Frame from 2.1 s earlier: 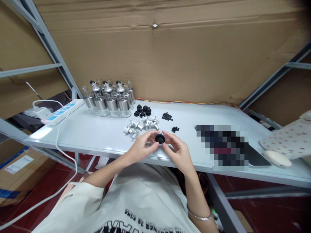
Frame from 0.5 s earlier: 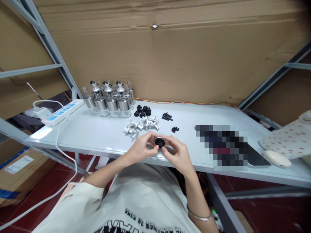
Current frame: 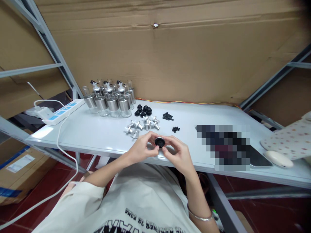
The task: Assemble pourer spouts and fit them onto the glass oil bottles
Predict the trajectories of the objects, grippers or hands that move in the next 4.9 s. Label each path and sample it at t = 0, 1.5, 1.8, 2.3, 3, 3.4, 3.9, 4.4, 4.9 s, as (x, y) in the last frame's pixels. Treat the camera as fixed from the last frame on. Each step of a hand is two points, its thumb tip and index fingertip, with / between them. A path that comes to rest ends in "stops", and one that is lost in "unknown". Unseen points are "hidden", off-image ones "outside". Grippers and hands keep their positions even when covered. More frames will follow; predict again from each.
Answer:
left hand: (157, 148)/(160, 140) (158, 145)/(163, 137) (160, 147)/(164, 137) (161, 148)/(166, 136) (160, 145)/(164, 134) (162, 147)/(166, 137) (160, 143)/(164, 134) (159, 143)/(165, 137) (159, 145)/(166, 138)
right hand: (163, 148)/(159, 139) (163, 145)/(162, 140) (164, 146)/(163, 138) (162, 148)/(164, 141) (163, 146)/(165, 138) (163, 147)/(165, 139) (163, 144)/(161, 137) (173, 114)/(167, 115) (171, 115)/(168, 118)

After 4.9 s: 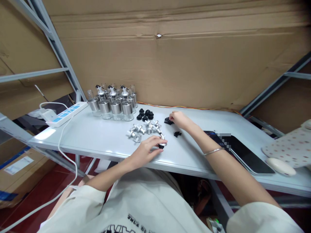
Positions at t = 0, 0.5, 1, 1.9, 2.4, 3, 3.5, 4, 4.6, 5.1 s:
black spout lever: hidden (171, 117) (165, 138) (171, 140) (168, 139) (166, 141) (163, 136) (163, 134) (163, 135) (162, 137)
left hand: (162, 149)/(169, 143) (163, 150)/(169, 143) (163, 149)/(169, 142) (160, 153)/(163, 130) (159, 156)/(166, 134) (165, 158)/(168, 136) (164, 152)/(163, 132) (163, 149)/(162, 131) (163, 150)/(162, 134) (165, 150)/(158, 137)
right hand: (173, 119)/(170, 122) (174, 118)/(171, 120) (166, 140)/(166, 138) (173, 137)/(174, 135) (169, 139)/(169, 139) (168, 140)/(167, 140) (164, 143)/(164, 137) (161, 146)/(164, 137) (161, 146)/(163, 141) (160, 148)/(163, 142)

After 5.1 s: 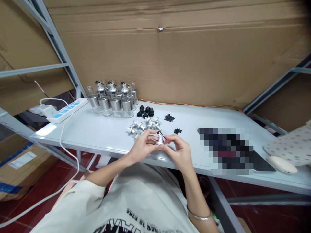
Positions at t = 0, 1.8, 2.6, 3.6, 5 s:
silver pourer spout with black stopper: (160, 140) (170, 135) (175, 135) (183, 110) (166, 119)
black spout lever: (161, 134) (169, 128) (177, 128) (191, 96) (171, 109)
glass oil bottle with steel sleeve: (94, 102) hidden (123, 111) (161, 138) (159, 144)
right hand: (159, 145)/(162, 139) (168, 140)/(166, 138) (174, 138)/(171, 138) (191, 112)/(179, 106) (160, 129)/(162, 120)

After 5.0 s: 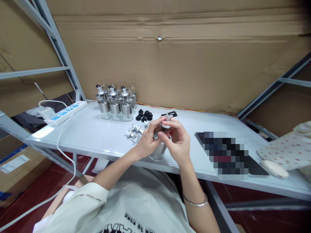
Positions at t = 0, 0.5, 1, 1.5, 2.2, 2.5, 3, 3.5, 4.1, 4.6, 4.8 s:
silver pourer spout with black stopper: (166, 124) (165, 125) (166, 125) (158, 121) (84, 88) (86, 90) stops
black spout lever: (170, 115) (169, 116) (169, 117) (160, 112) (82, 81) (85, 85) stops
glass oil bottle with steel sleeve: (158, 148) (158, 148) (158, 149) (155, 143) (91, 106) (94, 105) stops
silver pourer spout: hidden hidden hidden hidden hidden hidden hidden (139, 127) (158, 146) (162, 145) (162, 146)
left hand: (166, 135)/(164, 119) (164, 135)/(162, 124) (164, 134)/(162, 126) (160, 131)/(151, 122) (88, 93)/(81, 88) (90, 94)/(85, 90) (96, 96)/(89, 87) (136, 124)/(139, 127) (157, 143)/(157, 143) (164, 153)/(163, 142) (162, 153)/(165, 146)
right hand: (159, 133)/(161, 124) (160, 132)/(160, 126) (159, 132)/(161, 127) (173, 142)/(181, 129) (167, 141)/(168, 135) (166, 141)/(167, 136) (165, 142)/(163, 140) (157, 145)/(156, 147) (162, 146)/(157, 148) (166, 146)/(164, 148) (165, 148)/(162, 149)

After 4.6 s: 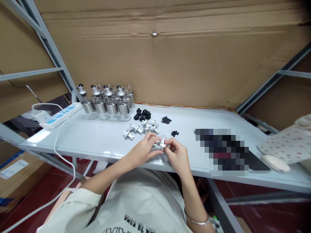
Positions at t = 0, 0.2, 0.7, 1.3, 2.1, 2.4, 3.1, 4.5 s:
small black spout cap: hidden hidden hidden (175, 142) (166, 139) (166, 141) (167, 141) (165, 137)
left hand: (163, 152)/(162, 141) (160, 153)/(164, 145) (160, 153)/(163, 149) (160, 155)/(163, 150) (161, 154)/(165, 149) (161, 154)/(164, 149) (160, 153)/(165, 149) (160, 151)/(163, 136)
right hand: (164, 146)/(163, 148) (164, 147)/(161, 148) (175, 142)/(175, 135) (178, 143)/(176, 142) (167, 141)/(165, 140) (166, 142)/(162, 139) (168, 142)/(162, 135) (160, 149)/(165, 138)

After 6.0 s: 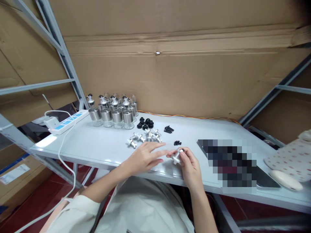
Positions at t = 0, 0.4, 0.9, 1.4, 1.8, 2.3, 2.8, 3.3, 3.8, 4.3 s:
silver pourer spout: (176, 158) (174, 157) (169, 157) (162, 144) (160, 148) stops
small black spout cap: (181, 151) (176, 150) (170, 149) hidden hidden hidden hidden hidden hidden hidden
glass oil bottle with steel sleeve: hidden hidden hidden hidden hidden (115, 105) (106, 76) (114, 118) stops
glass oil bottle with steel sleeve: (135, 107) (135, 107) (135, 107) (135, 107) (135, 107) (134, 111) (133, 104) (126, 121) (128, 119) (128, 118)
left hand: (161, 159)/(168, 152) (133, 92)/(132, 87) (132, 97)/(131, 96) (118, 97)/(110, 85) (106, 97)/(105, 90) (124, 98)/(122, 95) (94, 51)/(95, 53) (114, 105)/(115, 106) (116, 102)/(115, 102) (116, 93)/(113, 97)
right hand: (179, 150)/(176, 153) (176, 151)/(173, 156) (169, 152)/(168, 156) (158, 146)/(159, 141) (139, 105)/(135, 100) (132, 106)/(132, 103) (134, 92)/(134, 87) (125, 110)/(124, 108) (130, 112)/(126, 105) (131, 113)/(126, 106)

